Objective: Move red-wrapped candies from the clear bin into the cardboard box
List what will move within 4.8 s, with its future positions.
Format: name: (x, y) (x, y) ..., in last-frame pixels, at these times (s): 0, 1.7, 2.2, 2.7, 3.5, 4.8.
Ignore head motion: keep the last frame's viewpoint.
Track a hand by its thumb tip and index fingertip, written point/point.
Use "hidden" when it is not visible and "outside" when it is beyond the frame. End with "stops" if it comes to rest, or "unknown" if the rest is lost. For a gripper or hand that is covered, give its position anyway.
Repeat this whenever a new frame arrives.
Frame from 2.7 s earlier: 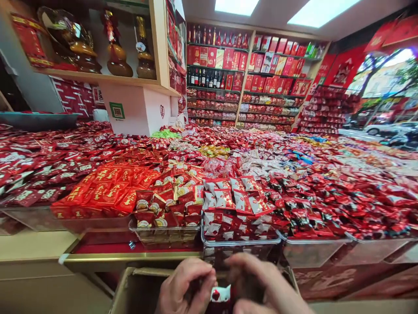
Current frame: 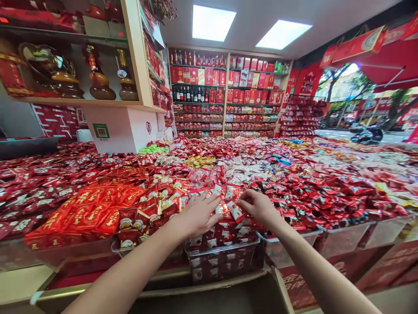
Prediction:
red and white wrapped candy: hidden hidden hidden outside (214, 295) (199, 311)
right hand: (237, 200)/(241, 203) (240, 216)/(239, 209) unknown

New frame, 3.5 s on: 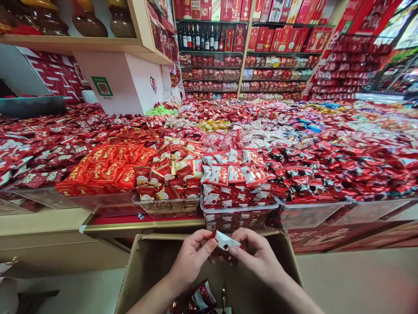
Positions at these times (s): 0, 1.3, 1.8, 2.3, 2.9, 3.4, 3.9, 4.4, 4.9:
red and white wrapped candy: (226, 242) (212, 252) (217, 257) (221, 246) (254, 170) (242, 164) (240, 164) (214, 221) (221, 237)
left hand: (218, 241)/(220, 241) (220, 252)/(216, 233) (218, 246)/(214, 223) (219, 247)/(215, 228) (213, 244)/(215, 237) unknown
right hand: (231, 249)/(234, 250) (229, 269)/(218, 271) (226, 252)/(224, 249) (231, 247)/(225, 240) (263, 176)/(261, 173) (243, 159)/(241, 161) (248, 164)/(245, 165) (235, 221)/(237, 222) (235, 237)/(235, 243)

